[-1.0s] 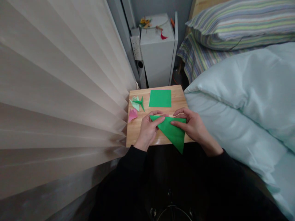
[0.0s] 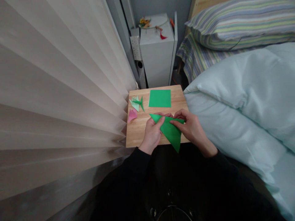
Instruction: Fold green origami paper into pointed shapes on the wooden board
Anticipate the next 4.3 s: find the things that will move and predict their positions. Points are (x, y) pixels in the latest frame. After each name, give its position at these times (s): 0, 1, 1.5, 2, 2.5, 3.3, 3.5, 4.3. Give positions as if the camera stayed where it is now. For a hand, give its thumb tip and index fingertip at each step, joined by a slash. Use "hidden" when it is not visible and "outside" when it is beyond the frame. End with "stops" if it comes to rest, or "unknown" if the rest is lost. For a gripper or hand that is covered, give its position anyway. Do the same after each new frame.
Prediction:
creased green origami paper: (171, 129) (169, 132) (169, 131) (172, 130) (172, 130) (174, 127) (174, 127) (173, 137)
left hand: (167, 116)/(163, 115) (166, 115)/(161, 115) (165, 114)/(159, 115) (163, 114)/(160, 114) (164, 114)/(160, 115) (147, 109)/(147, 109) (152, 109)/(152, 111) (167, 119)/(163, 122)
right hand: (170, 121)/(174, 119) (168, 122)/(175, 122) (168, 121)/(171, 123) (171, 119)/(173, 122) (172, 119)/(175, 122) (174, 118)/(178, 116) (174, 117)/(178, 116) (169, 121)/(171, 125)

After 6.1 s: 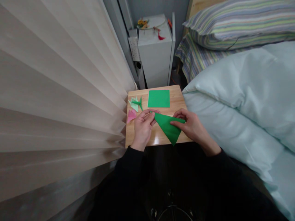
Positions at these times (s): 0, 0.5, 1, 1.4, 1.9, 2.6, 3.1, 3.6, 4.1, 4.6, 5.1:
creased green origami paper: (170, 126) (170, 127) (170, 130) (171, 131) (172, 132) (171, 136) (171, 136) (171, 136) (170, 139) (171, 137) (169, 135)
left hand: (157, 113)/(155, 112) (156, 112)/(154, 112) (161, 115)/(158, 114) (162, 116)/(160, 114) (162, 115)/(160, 115) (162, 116)/(159, 114) (161, 115)/(158, 116) (169, 121)/(167, 122) (163, 117)/(159, 120) (154, 113)/(151, 116) (163, 118)/(162, 119)
right hand: (170, 122)/(173, 119) (170, 120)/(174, 120) (169, 123)/(171, 121) (169, 123)/(171, 125) (169, 121)/(171, 125) (168, 122)/(170, 126) (169, 123)/(170, 126) (168, 122)/(169, 125) (168, 124)/(169, 127) (168, 125)/(169, 128) (169, 123)/(169, 125)

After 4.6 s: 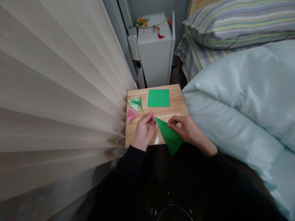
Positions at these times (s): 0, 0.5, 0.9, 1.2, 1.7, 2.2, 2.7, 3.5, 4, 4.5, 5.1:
left hand: (153, 113)/(151, 115) (163, 118)/(161, 118) (170, 123)/(168, 125) (171, 125)/(169, 127) (168, 120)/(166, 123) (161, 116)/(159, 116) (158, 115)/(157, 116) (159, 115)/(159, 116) (164, 117)/(163, 119) (167, 120)/(167, 123) (169, 122)/(169, 125)
right hand: (168, 124)/(169, 128) (168, 122)/(169, 125) (167, 122)/(167, 122) (167, 122)/(169, 125) (167, 121)/(169, 123) (166, 123)/(169, 126) (165, 125)/(166, 129) (166, 124)/(167, 129) (167, 123)/(168, 128) (168, 120)/(168, 121) (171, 117)/(172, 120)

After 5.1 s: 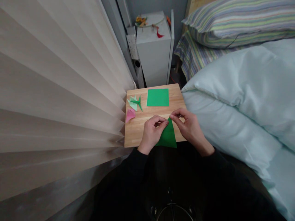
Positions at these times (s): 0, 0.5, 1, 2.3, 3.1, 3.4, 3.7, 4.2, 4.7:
creased green origami paper: (167, 136) (168, 138) (169, 138) (176, 131) (174, 126) (170, 130) (165, 119) (163, 117) (163, 116)
left hand: (168, 121)/(168, 125) (170, 122)/(168, 125) (171, 124)/(169, 127) (171, 125)/(169, 128) (155, 130)/(154, 129) (176, 146)/(168, 116) (163, 121)/(160, 110) (154, 120)/(153, 115) (147, 122)/(151, 114)
right hand: (170, 117)/(171, 119) (168, 120)/(169, 121) (175, 111)/(175, 117) (182, 107)/(185, 111) (182, 103)/(186, 108) (176, 108)/(178, 111) (169, 112)/(170, 112) (175, 116)/(178, 117) (176, 110)/(179, 112)

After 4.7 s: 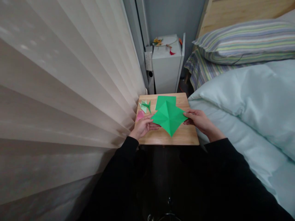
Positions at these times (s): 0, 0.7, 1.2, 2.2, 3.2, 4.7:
creased green origami paper: (169, 118) (169, 126) (169, 127) (168, 120) (165, 123) (170, 127)
left hand: (154, 121)/(158, 115) (161, 122)/(162, 122) (164, 127)/(165, 128) (168, 123)/(163, 113) (157, 117)/(151, 107) (168, 123)/(166, 130)
right hand: (181, 113)/(184, 115) (172, 120)/(172, 120) (172, 121)/(172, 122) (173, 116)/(174, 117) (174, 117)/(181, 109) (168, 120)/(170, 123)

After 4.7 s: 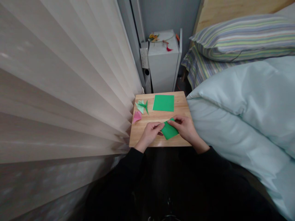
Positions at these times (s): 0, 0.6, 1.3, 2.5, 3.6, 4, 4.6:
creased green origami paper: (170, 130) (167, 123) (166, 127) (163, 125) (170, 131) (168, 128) (159, 121)
left hand: (167, 125)/(165, 132) (172, 132)/(168, 133) (170, 130)/(164, 137) (159, 121)/(155, 126) (160, 119)/(160, 124) (164, 121)/(161, 124) unknown
right hand: (167, 121)/(169, 125) (168, 121)/(170, 122) (166, 123)/(167, 124) (163, 126)/(164, 127) (164, 125)/(166, 127) (163, 126)/(164, 124) (165, 124)/(167, 126)

